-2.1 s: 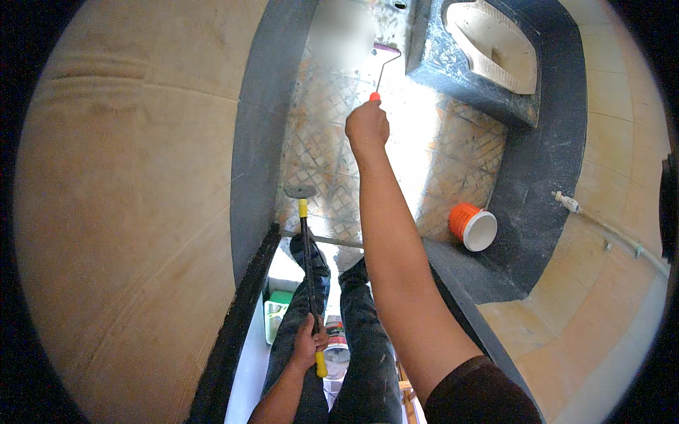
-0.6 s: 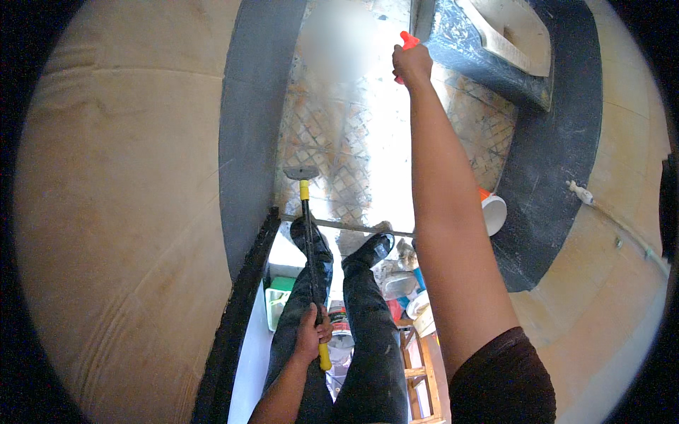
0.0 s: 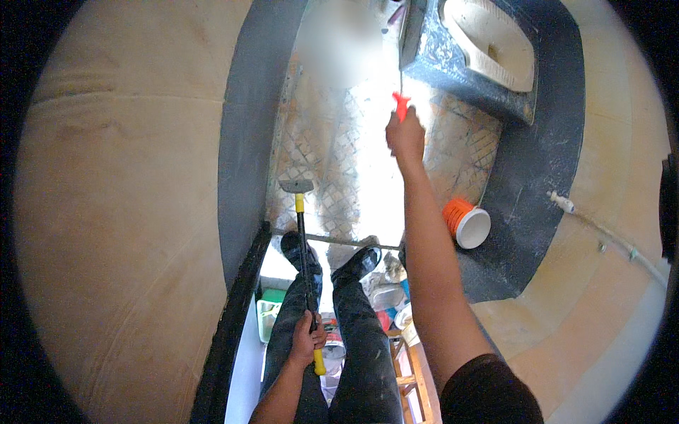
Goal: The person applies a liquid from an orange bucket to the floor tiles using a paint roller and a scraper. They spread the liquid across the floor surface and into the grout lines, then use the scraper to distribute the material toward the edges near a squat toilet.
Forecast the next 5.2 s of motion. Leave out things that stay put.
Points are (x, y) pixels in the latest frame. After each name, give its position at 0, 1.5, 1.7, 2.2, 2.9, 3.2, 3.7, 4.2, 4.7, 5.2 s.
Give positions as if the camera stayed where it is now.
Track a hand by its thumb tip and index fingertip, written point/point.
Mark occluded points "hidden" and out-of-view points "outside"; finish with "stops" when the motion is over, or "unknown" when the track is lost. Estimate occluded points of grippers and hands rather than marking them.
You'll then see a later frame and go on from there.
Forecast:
paint roller with orange handle: (401, 99) (410, 142) (389, 256) (385, 149) (358, 189) (354, 176) (346, 180) (349, 250) (367, 190) (369, 279)
right hand: (393, 109)/(402, 114) (401, 162)/(413, 151) (382, 276)/(397, 256) (373, 177)/(392, 156) (352, 213)/(371, 190) (338, 208)/(363, 180) (338, 203)/(358, 181) (341, 282)/(358, 258) (360, 210)/(377, 193) (365, 298)/(375, 281)

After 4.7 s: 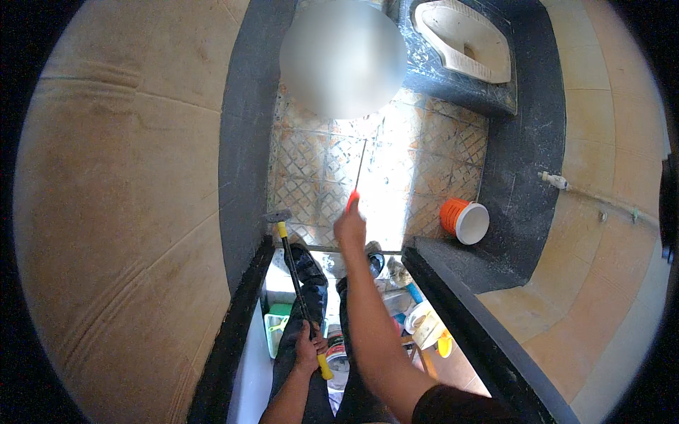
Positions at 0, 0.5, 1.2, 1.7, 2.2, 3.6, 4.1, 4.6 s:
paint roller with orange handle: (354, 195) (367, 279) (347, 208) (353, 286) (368, 265) (345, 188) (373, 88) (370, 87)
black and yellow long-handled scraper: (298, 291) (303, 290) (297, 289) (295, 295) (294, 290) (295, 294) (310, 259) (312, 233)
left hand: (306, 321)/(318, 328) (308, 321)/(320, 328) (305, 319)/(317, 327) (302, 323)/(315, 330) (302, 320)/(316, 327) (303, 322)/(316, 330) (316, 297)/(327, 306) (320, 271)/(333, 276)
right hand: (350, 214)/(365, 196) (366, 298)/(374, 280) (347, 233)/(359, 210) (346, 306)/(357, 288) (365, 287)/(373, 270) (343, 207)/(354, 188) (366, 102)/(372, 101) (369, 97)/(375, 93)

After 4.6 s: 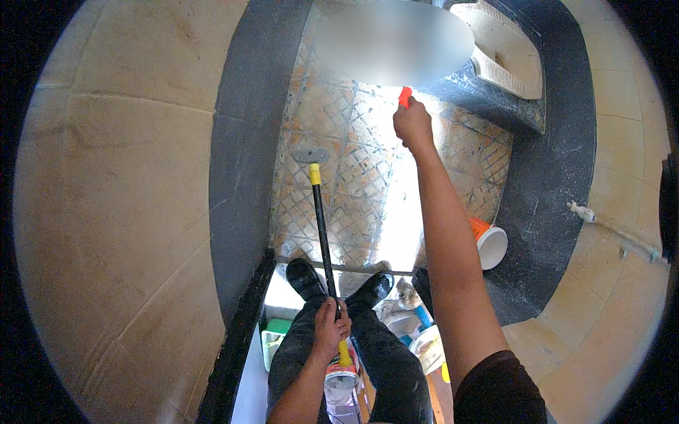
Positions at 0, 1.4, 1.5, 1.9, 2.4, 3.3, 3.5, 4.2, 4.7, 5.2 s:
paint roller with orange handle: (406, 91) (412, 83) (388, 132) (422, 45) (394, 279) (376, 128) (372, 130) (395, 150) (376, 7) (346, 11)
black and yellow long-handled scraper: (326, 254) (345, 255) (343, 259) (350, 250) (327, 262) (325, 265) (337, 267) (320, 226) (331, 184) (320, 166)
left hand: (332, 298)/(345, 305) (347, 298)/(362, 305) (345, 299)/(359, 305) (344, 294)/(356, 302) (332, 299)/(346, 307) (332, 298)/(345, 305) (341, 300)/(353, 309) (327, 285)/(349, 297) (337, 244)/(358, 254) (317, 240)/(337, 248)
right hand: (404, 102)/(410, 99) (408, 108)/(417, 91) (383, 157)/(395, 135) (386, 64)/(389, 70) (390, 300)/(400, 280) (376, 154)/(386, 134) (368, 166)/(379, 143) (391, 177)/(398, 155) (373, 23)/(374, 23) (344, 21)/(346, 23)

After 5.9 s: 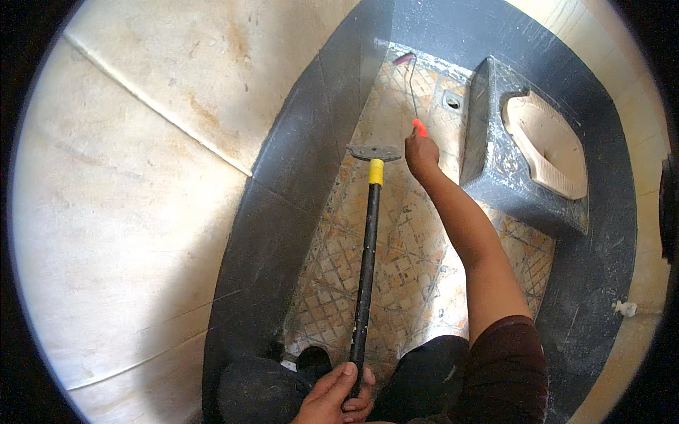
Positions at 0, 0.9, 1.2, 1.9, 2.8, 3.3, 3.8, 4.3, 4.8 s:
paint roller with orange handle: (418, 124) (436, 105) (421, 115) (411, 109) (412, 106) (401, 110) (424, 176) (435, 154) (409, 302)
black and yellow long-handled scraper: (367, 276) (378, 269) (355, 268) (363, 271) (354, 259) (348, 263) (357, 282) (364, 289) (392, 310)
left hand: (345, 361)/(369, 375) (358, 361)/(380, 377) (343, 361)/(366, 374) (343, 357)/(367, 371) (337, 355)/(362, 364) (332, 353)/(358, 364) (341, 357)/(364, 370) (348, 356)/(366, 373) (378, 343)/(394, 358)
right hand: (412, 135)/(419, 126) (432, 119)/(436, 110) (417, 134)/(422, 124) (403, 127)/(407, 118) (398, 118)/(400, 117) (385, 132)/(387, 128) (418, 210)/(428, 172) (427, 187)/(438, 149) (442, 294)/(448, 280)

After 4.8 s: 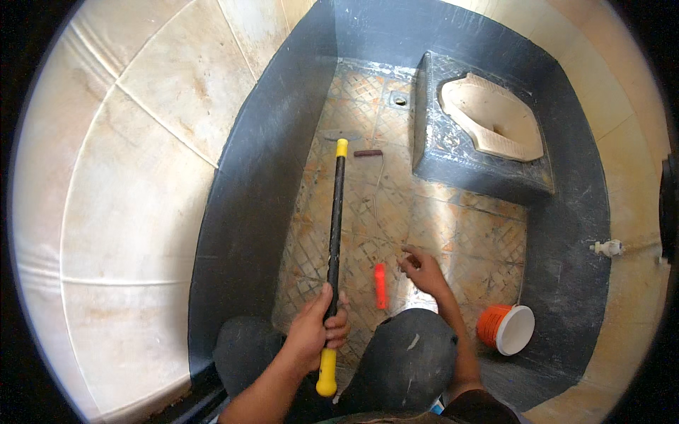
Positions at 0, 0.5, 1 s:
black and yellow long-handled scraper: (334, 258) (368, 182) (372, 133)
left hand: (328, 286)/(346, 301) (373, 193)/(379, 207) (128, 365)/(112, 368)
right hand: (400, 262)/(405, 251) (365, 251)/(377, 227) (370, 151)/(377, 138)

